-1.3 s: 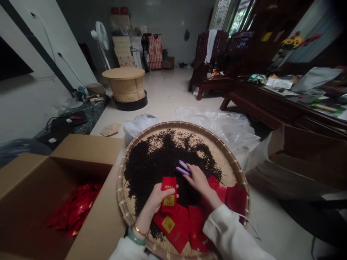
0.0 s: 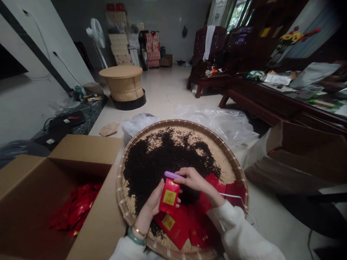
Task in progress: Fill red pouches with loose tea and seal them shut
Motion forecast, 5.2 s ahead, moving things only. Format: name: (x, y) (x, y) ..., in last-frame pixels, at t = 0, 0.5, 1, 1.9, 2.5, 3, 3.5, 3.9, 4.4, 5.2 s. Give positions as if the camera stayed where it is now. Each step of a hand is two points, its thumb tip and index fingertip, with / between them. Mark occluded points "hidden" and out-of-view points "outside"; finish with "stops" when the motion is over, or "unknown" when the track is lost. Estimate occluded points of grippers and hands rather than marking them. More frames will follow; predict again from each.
purple heat sealer: (183, 179) (183, 179) (183, 181) (183, 184) (183, 175) (183, 179) (183, 175) (191, 172) stops
left hand: (166, 180)/(177, 187) (166, 179)/(178, 188) (166, 175)/(171, 172) (168, 176)/(172, 176) (164, 177)/(175, 185) (165, 177)/(176, 188) (165, 176)/(175, 185) (167, 177)/(177, 189) (160, 176)/(173, 185) (129, 168)/(143, 165)
right hand: (173, 180)/(172, 181) (173, 180)/(172, 181) (172, 182)/(169, 180) (171, 184)/(169, 182) (176, 176)/(173, 172) (173, 179)/(172, 177) (177, 175)/(175, 171) (176, 171)/(175, 167) (180, 167)/(174, 173) (169, 212)/(163, 211)

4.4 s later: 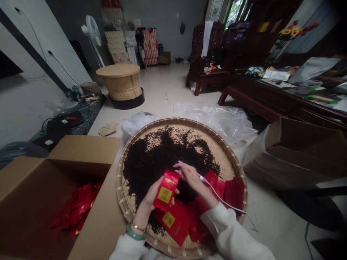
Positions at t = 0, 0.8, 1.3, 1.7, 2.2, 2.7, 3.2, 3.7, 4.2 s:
red pouch with gold label: (173, 224) (170, 222) (170, 176) (168, 174) (172, 176) (168, 179) (169, 184) (168, 187) (167, 196)
left hand: (159, 175)/(172, 183) (127, 167)/(141, 164) (169, 178)/(171, 179) (165, 176)/(167, 174) (168, 180)/(169, 172) (162, 178)/(166, 171) (158, 177)/(166, 175) (158, 182)/(165, 180) (169, 191)/(174, 186)
right hand: (179, 165)/(173, 171) (168, 210)/(163, 209) (179, 170)/(178, 161) (181, 172)/(180, 164) (179, 174)/(179, 178) (176, 179)/(173, 176) (174, 185)/(166, 183) (175, 190)/(165, 188) (171, 197)/(167, 203)

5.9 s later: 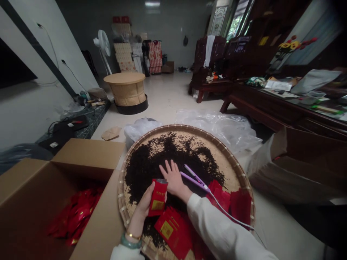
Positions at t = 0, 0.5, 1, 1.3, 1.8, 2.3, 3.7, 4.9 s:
red pouch with gold label: (158, 198) (157, 198) (158, 196) (161, 185) (169, 178) (168, 178) (166, 182) (169, 185)
left hand: (155, 180)/(165, 184) (154, 181)/(164, 184) (155, 182)/(162, 184) (161, 180)/(162, 172) (173, 180)/(169, 172) (173, 180)/(167, 172) (172, 186)/(163, 168) (172, 197)/(171, 194)
right hand: (159, 179)/(159, 166) (160, 183)/(156, 175) (166, 168)/(167, 166) (182, 156)/(176, 156) (187, 152)/(180, 152) (183, 155)/(170, 158) (169, 183)/(168, 184) (176, 175)/(180, 180)

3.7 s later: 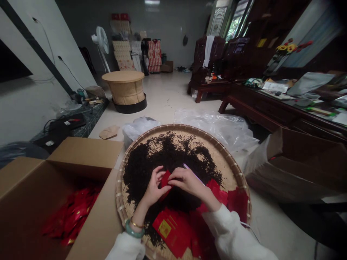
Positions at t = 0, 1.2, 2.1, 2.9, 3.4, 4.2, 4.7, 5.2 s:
red pouch with gold label: (165, 181) (168, 184) (166, 193) (170, 185) (173, 189) (169, 203) (171, 196) (172, 210)
left hand: (171, 186)/(162, 167) (171, 196)/(170, 193) (167, 193)/(170, 189) (174, 193)/(173, 189) (178, 203)/(177, 195) (177, 206)/(175, 196) (176, 201)/(175, 194) (175, 189)/(178, 202)
right hand: (168, 182)/(167, 184) (175, 175)/(179, 179) (172, 209)/(167, 188) (184, 178)/(181, 178) (179, 180)/(178, 182) (179, 187)/(177, 190) (177, 200)/(175, 195) (174, 190)/(175, 194)

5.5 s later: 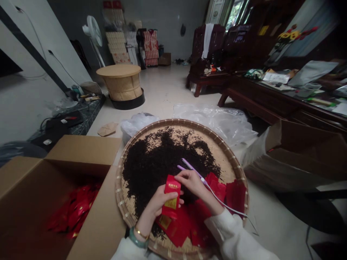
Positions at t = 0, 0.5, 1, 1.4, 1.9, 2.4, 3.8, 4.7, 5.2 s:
purple heat sealer: (191, 171) (191, 171) (193, 176) (183, 182) (182, 182) (183, 182) (183, 180) (181, 176) (182, 175)
red pouch with gold label: (172, 196) (168, 190) (169, 189) (172, 189) (173, 196) (174, 197) (173, 200) (171, 193) (171, 192)
left hand: (179, 193)/(177, 187) (175, 188)/(174, 183) (177, 188)/(175, 182) (179, 193)/(177, 185) (180, 197)/(179, 192) (181, 196)/(180, 188) (169, 175)/(174, 174) (166, 172)/(178, 182) (169, 173)/(176, 180)
right hand: (175, 175)/(176, 179) (185, 173)/(185, 163) (184, 173)/(182, 169) (172, 183)/(174, 176) (167, 184)/(174, 182) (168, 183)/(175, 182) (167, 179)/(172, 180) (166, 169)/(174, 178) (169, 168)/(174, 176)

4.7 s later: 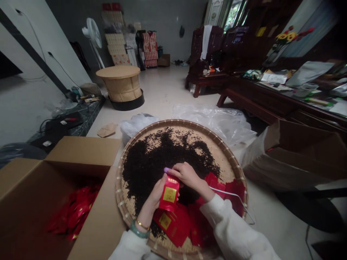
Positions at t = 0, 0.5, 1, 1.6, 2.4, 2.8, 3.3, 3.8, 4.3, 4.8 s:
purple heat sealer: (180, 176) (181, 175) (197, 178) (209, 187) (197, 177) (197, 176) (188, 180) (194, 180) stops
red pouch with gold label: (170, 193) (171, 192) (169, 191) (174, 199) (172, 188) (173, 187) (175, 190) (162, 181) (88, 186) hidden
red pouch with gold label: (171, 225) (171, 225) (171, 225) (171, 225) (171, 225) (171, 225) (171, 225) (171, 225) (168, 224) (169, 218)
left hand: (165, 173)/(177, 182) (169, 173)/(176, 180) (171, 174)/(170, 176) (175, 178)/(174, 184) (178, 188)/(174, 181) (179, 189)/(175, 180) (181, 193)/(178, 183) (166, 179)/(163, 174) (74, 199)/(92, 169) (170, 203)/(170, 196)
right hand: (165, 169)/(174, 178) (168, 168)/(173, 176) (188, 173)/(190, 169) (180, 182)/(176, 183) (184, 175)/(186, 168) (188, 178)/(187, 166) (178, 179)/(176, 174) (182, 180)/(182, 171) (172, 219)/(159, 210) (167, 224)/(162, 217)

